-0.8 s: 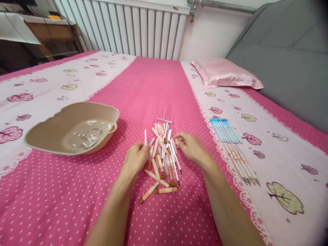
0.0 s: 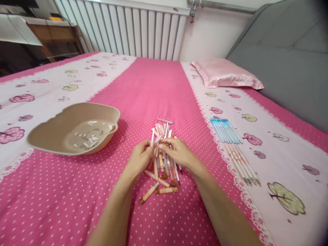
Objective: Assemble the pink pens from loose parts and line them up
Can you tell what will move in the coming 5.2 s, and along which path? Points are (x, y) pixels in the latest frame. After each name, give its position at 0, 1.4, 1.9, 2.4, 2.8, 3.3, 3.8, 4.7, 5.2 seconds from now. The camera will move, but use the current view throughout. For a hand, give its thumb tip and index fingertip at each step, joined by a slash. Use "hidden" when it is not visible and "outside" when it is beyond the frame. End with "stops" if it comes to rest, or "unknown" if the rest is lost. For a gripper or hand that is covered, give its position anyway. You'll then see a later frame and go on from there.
pink pen tip section with white refill: (152, 143) (170, 144) (170, 145) (169, 146) (169, 146) stops
translucent pink pen barrel: (157, 141) (190, 118) (184, 122) (181, 125) (180, 125) stops
left hand: (153, 150)/(156, 151) (170, 153)/(173, 144) (170, 152)/(174, 145) (171, 153)/(174, 145) (171, 153)/(175, 145) (169, 153)/(176, 147) (171, 153)/(177, 147) (169, 154)/(175, 155) (169, 154)/(173, 156)
right hand: (160, 145)/(157, 146) (183, 123)/(181, 120) (177, 129)/(174, 123) (174, 133)/(171, 126) (173, 134)/(170, 127) (173, 135)/(169, 125) stops

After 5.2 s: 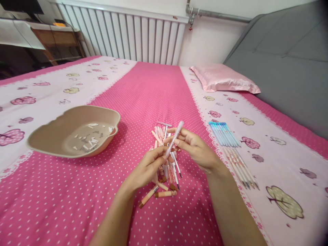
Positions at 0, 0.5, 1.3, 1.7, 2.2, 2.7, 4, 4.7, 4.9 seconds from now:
right hand: (173, 140)/(167, 131) (173, 139)/(167, 130) (170, 145)/(166, 134) (171, 146)/(167, 132) (170, 147)/(167, 134) (173, 149)/(167, 133) (169, 145)/(166, 133) stops

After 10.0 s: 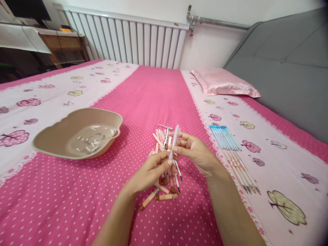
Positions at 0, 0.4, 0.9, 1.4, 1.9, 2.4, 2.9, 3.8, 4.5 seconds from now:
pink pen tip section with white refill: (171, 155) (171, 155) (171, 155) (172, 156) (170, 154) (170, 154) (170, 153) (160, 140) (247, 233)
translucent pink pen barrel: (176, 135) (175, 135) (175, 135) (176, 135) (174, 135) (174, 134) (173, 134) (154, 122) (235, 203)
left hand: (174, 162)/(177, 163) (174, 161)/(177, 163) (174, 162)/(177, 164) (176, 163)/(177, 163) (174, 161)/(177, 164) (174, 160)/(175, 162) (175, 158)/(173, 166) (166, 148)/(168, 142) (107, 223)/(119, 208)
right hand: (172, 149)/(169, 135) (171, 149)/(167, 136) (172, 148)/(167, 134) (169, 150)/(168, 137) (172, 147)/(165, 135) (170, 147)/(167, 137) (169, 148)/(167, 140) (155, 157)/(158, 150) (250, 244)/(245, 238)

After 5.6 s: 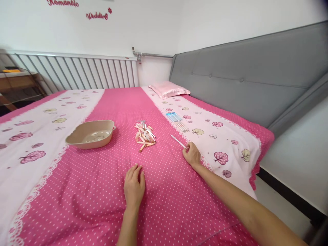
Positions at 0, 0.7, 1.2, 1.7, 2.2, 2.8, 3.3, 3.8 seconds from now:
left hand: (142, 172)/(142, 166) (143, 174)/(143, 167) (141, 157)/(140, 149) (145, 159)/(142, 152) stops

